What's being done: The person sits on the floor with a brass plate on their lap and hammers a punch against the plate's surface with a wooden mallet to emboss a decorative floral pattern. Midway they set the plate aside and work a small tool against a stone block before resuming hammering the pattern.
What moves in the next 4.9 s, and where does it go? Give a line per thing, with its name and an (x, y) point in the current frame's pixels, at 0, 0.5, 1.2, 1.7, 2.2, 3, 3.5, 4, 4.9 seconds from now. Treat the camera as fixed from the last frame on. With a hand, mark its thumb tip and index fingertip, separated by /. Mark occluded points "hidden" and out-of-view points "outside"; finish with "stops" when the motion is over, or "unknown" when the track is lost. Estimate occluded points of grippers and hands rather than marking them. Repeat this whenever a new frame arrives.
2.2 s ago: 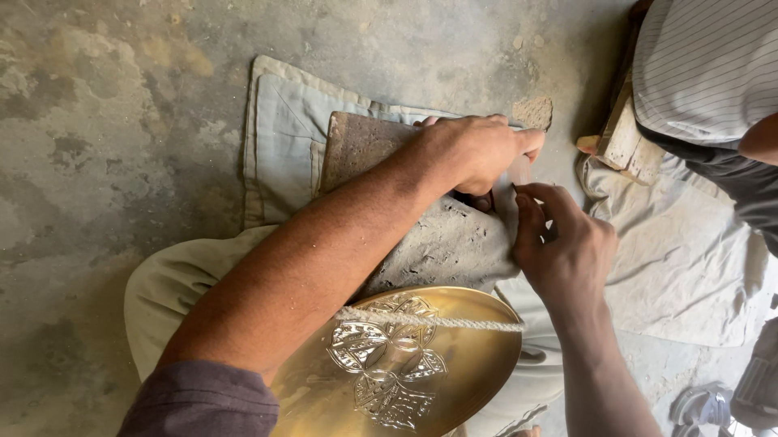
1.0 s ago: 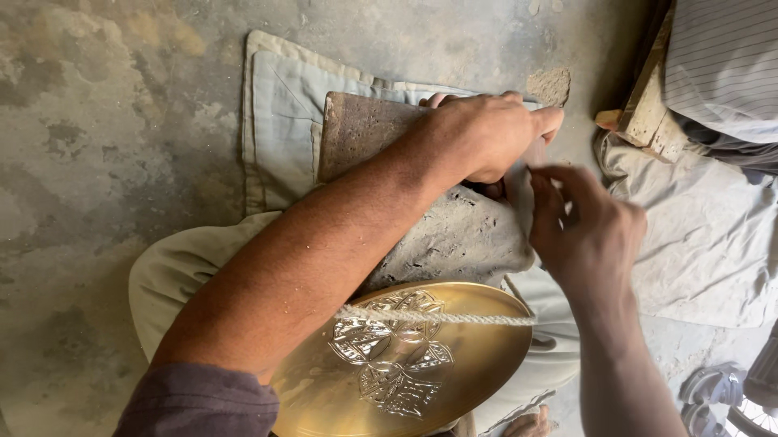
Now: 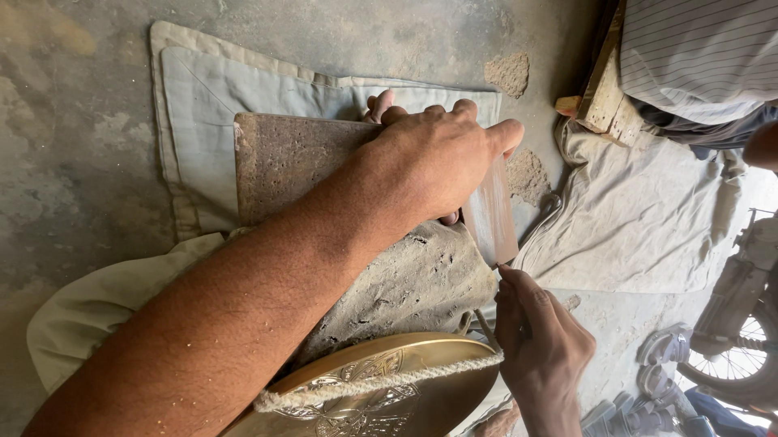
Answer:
rectangular sharpening stone: (490, 211) (488, 212) (478, 225) (484, 209) (489, 208) (488, 205) (488, 207) (487, 208) (489, 231)
small engraving punch: (504, 272) (513, 276) (510, 277) (510, 221) (515, 261) (511, 220) (517, 240) (513, 247) (514, 297)
left hand: (453, 195)/(496, 146) (460, 165)/(501, 141) (426, 178)/(497, 153) (464, 161)/(504, 137) (472, 151)/(511, 128) (496, 154)/(508, 127) (504, 151)/(492, 140) (507, 146)/(472, 125) (420, 208)/(504, 174)
right hand: (504, 286)/(509, 266) (517, 289)/(526, 270) (520, 277)/(519, 264) (522, 245)/(518, 237) (527, 250)/(523, 240) (520, 235)/(515, 231) (527, 239)/(526, 240) (517, 238)/(522, 239) (519, 307)/(522, 285)

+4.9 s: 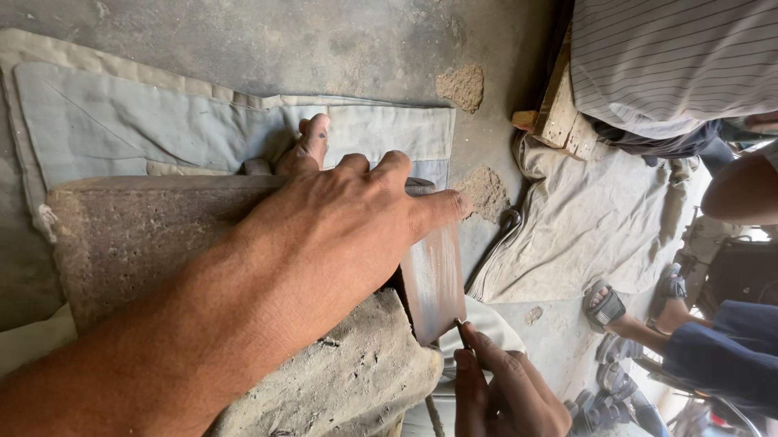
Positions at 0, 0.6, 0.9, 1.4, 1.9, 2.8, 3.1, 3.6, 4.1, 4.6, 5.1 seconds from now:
rectangular sharpening stone: (433, 273) (433, 267) (428, 259) (431, 253) (429, 248) (437, 244) (436, 244) (435, 239) outside outside outside
small engraving punch: (466, 339) (462, 334) (470, 327) (473, 309) (472, 274) (466, 325) (475, 305) (489, 305) outside outside outside
left hand: (352, 248)/(449, 205) (358, 226)/(448, 198) (380, 215)/(454, 198) (371, 209)/(462, 192) (395, 200)/(458, 191) (402, 198)/(463, 186) (408, 201)/(462, 189) (426, 198)/(465, 194) unknown
right hand: (471, 349)/(474, 325) (469, 329)/(477, 322) (462, 306)/(467, 298) (467, 297)/(472, 284) (458, 271)/(462, 271) (465, 294)/(466, 284) (471, 295)/(477, 290) (469, 325)/(490, 295) outside outside outside

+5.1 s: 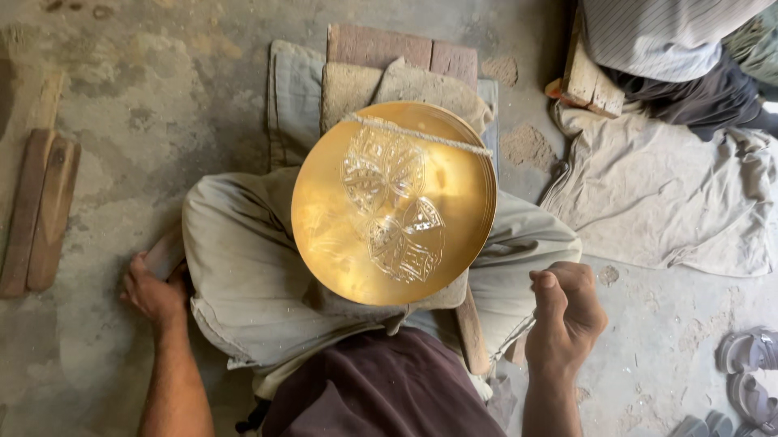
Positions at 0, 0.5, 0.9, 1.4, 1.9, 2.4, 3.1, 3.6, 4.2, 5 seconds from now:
small engraving punch: (536, 280) (444, 328) (346, 287) (353, 243) (388, 232) (399, 240) (396, 238) (398, 239) (423, 268) (423, 253)
flat wooden mallet stick: (472, 330) (472, 330) (472, 330) (475, 310) (546, 288) (513, 247) (497, 215) (494, 219) (499, 303) (488, 281)
left hand: (184, 245)/(133, 227) (361, 341)/(356, 312) (355, 293)/(359, 292) (371, 256)/(353, 244) (403, 252)/(389, 230) (406, 256)/(406, 227) (403, 253)/(398, 231) (406, 257)/(400, 233) (401, 263)/(433, 260) (412, 263)/(433, 243)
right hand: (546, 276)/(534, 284) (488, 326)/(482, 328) (471, 302)/(483, 288) (471, 328)/(481, 310) (512, 321)/(545, 308) (488, 306)/(510, 281) (512, 239)/(520, 214) (509, 260)/(520, 231) (486, 330)/(504, 317) (505, 302)/(518, 285)

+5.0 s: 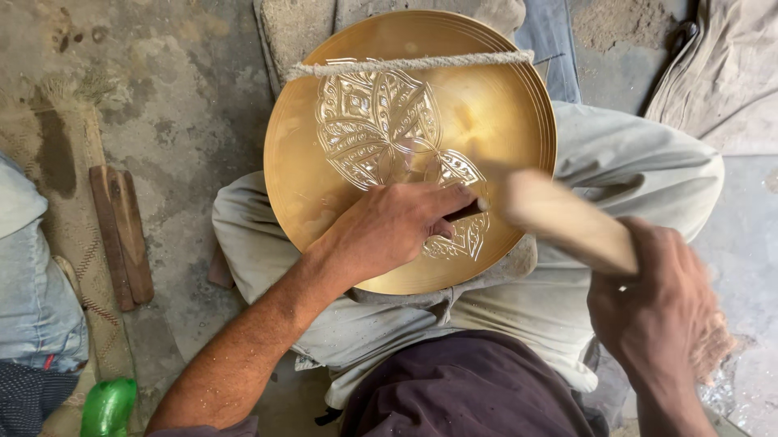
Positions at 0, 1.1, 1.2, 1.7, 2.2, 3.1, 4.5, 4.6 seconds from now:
small engraving punch: (466, 210) (421, 195) (424, 195) (427, 201) (427, 205) (429, 198) stops
flat wooden mallet stick: (574, 226) (565, 143) (595, 109) (524, 163) (527, 161) (532, 160) (552, 152) (594, 145)
left hand: (454, 226)/(476, 195) (436, 212)/(421, 190) (439, 212)/(424, 183) (438, 215)/(425, 190) (440, 219)/(426, 188) (440, 217)/(426, 186) (441, 220)/(430, 192) (443, 223)/(434, 192)
right hand: (605, 251)/(622, 225) (610, 168)/(621, 124) (622, 169)/(641, 104) (629, 159)/(584, 124) (625, 166)/(608, 124) (630, 157)/(598, 127) (617, 168)/(615, 139) (609, 179)/(616, 148)

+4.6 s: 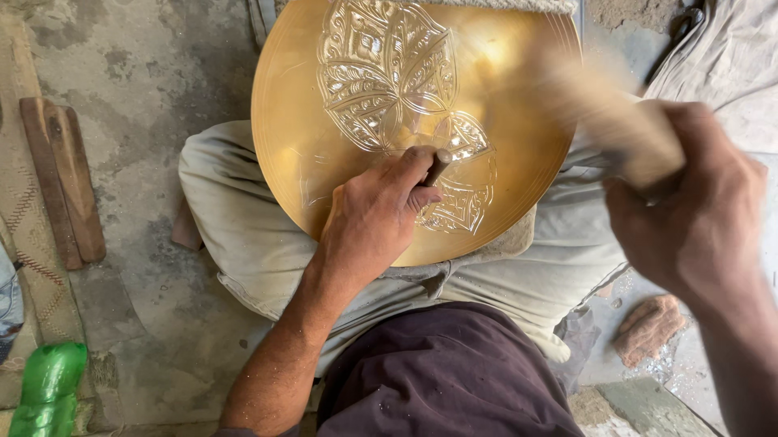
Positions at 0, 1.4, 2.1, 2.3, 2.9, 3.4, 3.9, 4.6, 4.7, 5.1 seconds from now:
small engraving punch: (435, 169) (481, 200) (487, 198) (485, 199) (400, 156) (362, 172) (366, 173) (372, 174) (379, 184) (369, 176)
flat wooden mallet stick: (608, 121) (610, 223) (658, 216) (641, 229) (609, 204) (541, 24) (435, 118) (416, 54) (420, 131) (397, 118)
left hand: (443, 192)/(436, 158) (446, 195)/(480, 190) (448, 200)/(481, 184) (449, 198)/(481, 186) (431, 166)/(415, 128) (391, 172)/(366, 172) (396, 174)/(369, 168) (400, 176)/(375, 170) (398, 176)/(371, 168) (400, 175)/(376, 183)
right hand: (618, 158)/(630, 127) (568, 262)/(610, 240) (561, 265)/(591, 244) (562, 264)/(588, 242) (583, 249)/(613, 221) (637, 67)/outside (557, 30)/(508, 21) (559, 58)/outside (525, 52)/(481, 28) (509, 44)/(476, 26)

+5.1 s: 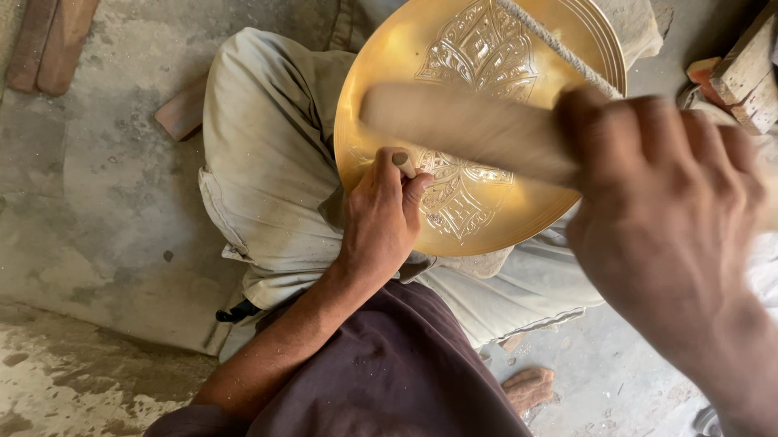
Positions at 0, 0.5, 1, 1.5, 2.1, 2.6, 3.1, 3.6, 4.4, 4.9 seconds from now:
small engraving punch: (405, 165) (402, 167) (407, 165) (423, 177) (498, 200) (454, 165) (473, 177) (492, 190) (501, 179) (496, 202)
flat wooden mallet stick: (480, 134) (496, 109) (509, 163) (509, 159) (614, 240) (564, 163) (492, 204) (617, 234) (573, 298) (604, 280)
left hand: (431, 178)/(408, 174) (427, 179)/(405, 159) (427, 176)/(404, 166) (441, 182)/(424, 165) (468, 190)/(497, 182) (444, 178)/(459, 148) (419, 180)/(416, 166) (477, 201)/(497, 180) (488, 198)/(504, 180) (480, 201)/(504, 194)
right hand: (593, 129)/(578, 104) (588, 143)/(603, 101) (607, 163)/(615, 148) (607, 162)/(614, 139) (575, 274)/(606, 247) (629, 211)/(619, 185) (607, 227)/(597, 208) (581, 274)/(616, 249) (523, 311)/(563, 296) (548, 291)/(585, 270)

